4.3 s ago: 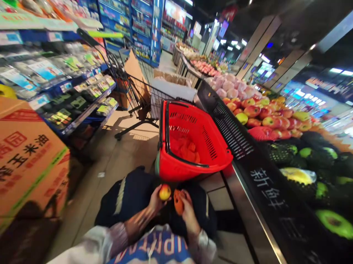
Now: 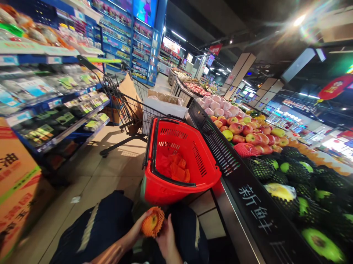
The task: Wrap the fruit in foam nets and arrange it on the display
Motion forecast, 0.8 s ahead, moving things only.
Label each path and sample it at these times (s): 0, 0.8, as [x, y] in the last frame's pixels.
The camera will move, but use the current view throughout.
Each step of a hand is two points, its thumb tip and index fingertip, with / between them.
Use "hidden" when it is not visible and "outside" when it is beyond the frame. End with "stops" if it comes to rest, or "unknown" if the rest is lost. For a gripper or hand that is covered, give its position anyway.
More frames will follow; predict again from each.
left hand: [154, 209]/[157, 212] [157, 216]/[158, 217]

